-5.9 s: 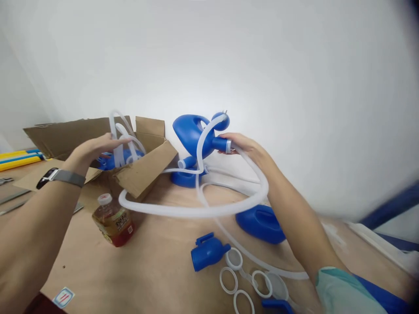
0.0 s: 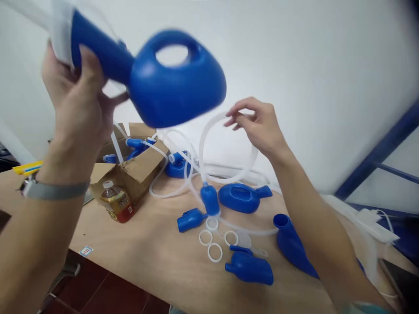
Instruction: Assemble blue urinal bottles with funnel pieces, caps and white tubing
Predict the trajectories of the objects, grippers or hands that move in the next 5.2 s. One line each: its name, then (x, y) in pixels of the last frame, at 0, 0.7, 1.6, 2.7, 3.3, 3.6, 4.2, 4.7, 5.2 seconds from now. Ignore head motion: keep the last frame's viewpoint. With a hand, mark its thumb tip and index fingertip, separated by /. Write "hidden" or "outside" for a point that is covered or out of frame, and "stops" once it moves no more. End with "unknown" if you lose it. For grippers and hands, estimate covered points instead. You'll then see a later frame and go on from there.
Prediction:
large blue urinal bottle: (175, 80) (234, 202) (228, 203) (236, 203) (237, 194) (232, 193) (249, 198) (244, 198) (247, 196)
white tubing with bottle cap: (213, 122) (290, 242) (221, 136) (219, 137) (216, 131) (217, 137) (198, 166) (214, 170) (214, 170)
white plastic ring: hidden hidden hidden hidden hidden hidden (218, 183) (214, 180) (205, 184)
left hand: (112, 67)/(99, 55) (217, 192)/(216, 166) (220, 189)/(220, 166) (224, 189)/(222, 166) (217, 173)/(205, 159) (204, 167)/(203, 167) (190, 177)/(184, 173) (223, 184)/(209, 190) (213, 176)/(199, 188)
right hand: (229, 109)/(227, 113) (270, 192)/(266, 181) (235, 186)/(229, 185) (249, 186)/(240, 175) (250, 193)/(250, 193) (249, 197)/(241, 191) (266, 198)/(261, 196) (260, 198)/(254, 193) (268, 197)/(258, 191)

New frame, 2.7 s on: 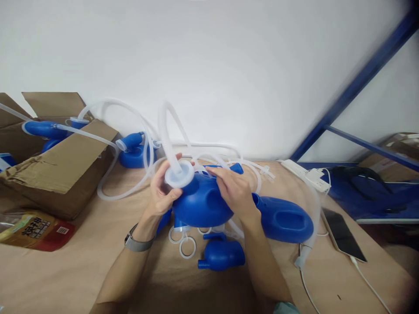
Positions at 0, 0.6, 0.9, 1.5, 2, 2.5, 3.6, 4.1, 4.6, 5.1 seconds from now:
large blue urinal bottle: (203, 201) (204, 187) (199, 185) (220, 185) (213, 187) (217, 183) (144, 178) (133, 193) (123, 207) (112, 222)
blue funnel piece with handle: (180, 222) (180, 222) (180, 222) (180, 222) (180, 222) (180, 222) (180, 222) (180, 222) (186, 214) (179, 215)
white tubing with bottle cap: (165, 109) (162, 99) (168, 110) (155, 154) (170, 161) (170, 161) (208, 173) (195, 173) (191, 179) (191, 179)
white plastic ring: hidden hidden hidden (181, 174) (172, 175) (158, 185) (171, 204) stops
translucent white funnel cap: (180, 229) (180, 229) (180, 229) (180, 229) (180, 229) (180, 229) (180, 229) (180, 229) (188, 229) (185, 216)
left hand: (182, 192)/(179, 155) (173, 166)/(153, 148) (153, 160)/(156, 157) (145, 171)/(138, 166) (184, 179)/(166, 190) (167, 172)/(151, 191) (103, 174)/(91, 166) unknown
right hand: (217, 176)/(205, 165) (219, 183)/(219, 184) (218, 188)/(209, 183) (237, 183)/(232, 182) (231, 184)/(224, 180) (239, 183)/(229, 178) (213, 183)/(224, 157) (243, 170)/(242, 160) (195, 204)/(185, 195) (180, 206)/(175, 200)

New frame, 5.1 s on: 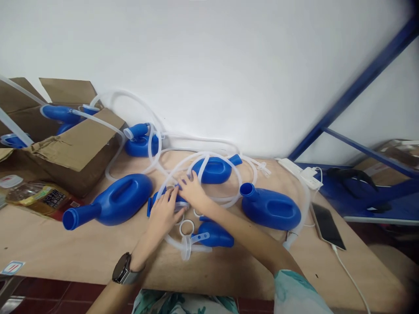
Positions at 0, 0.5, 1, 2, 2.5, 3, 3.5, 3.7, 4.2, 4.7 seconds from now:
blue funnel piece with handle: (181, 197) (199, 174) (223, 171) (221, 168) (214, 168) (213, 167) (193, 156) (194, 154) (196, 157) (201, 157)
white tubing with bottle cap: (200, 155) (269, 179) (284, 176) (205, 167) (204, 168) (290, 180) (272, 159) (272, 162) (272, 168) (292, 167)
translucent white funnel cap: (186, 195) (183, 177) (187, 159) (172, 167) (180, 212) stops
white plastic ring: hidden hidden (209, 173) (205, 171) (197, 169) (196, 181) (194, 194) stops
left hand: (183, 204)/(180, 185) (193, 186)/(184, 161) (193, 155)/(189, 155) (177, 167)/(173, 161) (201, 177)/(199, 179) unknown
right hand: (181, 191)/(176, 186) (191, 177)/(197, 160) (215, 177)/(215, 160) (223, 175)/(224, 156) (214, 177)/(212, 160) (215, 175)/(212, 159) (219, 166)/(217, 162) (217, 163)/(219, 164) (220, 162)/(216, 166) (227, 156)/(223, 162)

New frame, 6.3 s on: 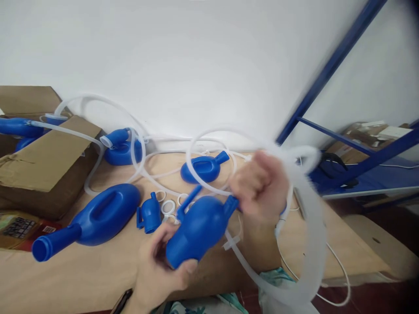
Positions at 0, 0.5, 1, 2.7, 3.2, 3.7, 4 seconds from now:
blue funnel piece with handle: (198, 229) (172, 210) (179, 210) (181, 212) (178, 212) stops
white tubing with bottle cap: hidden (263, 171) (267, 187) (282, 160) (260, 163) (240, 165) (240, 165)
left hand: (186, 257)/(176, 236) (169, 219)/(164, 203) (174, 217)/(171, 203) (175, 221)/(172, 205) (169, 214)/(170, 199) (126, 144)/(112, 147) (126, 144)/(115, 130)

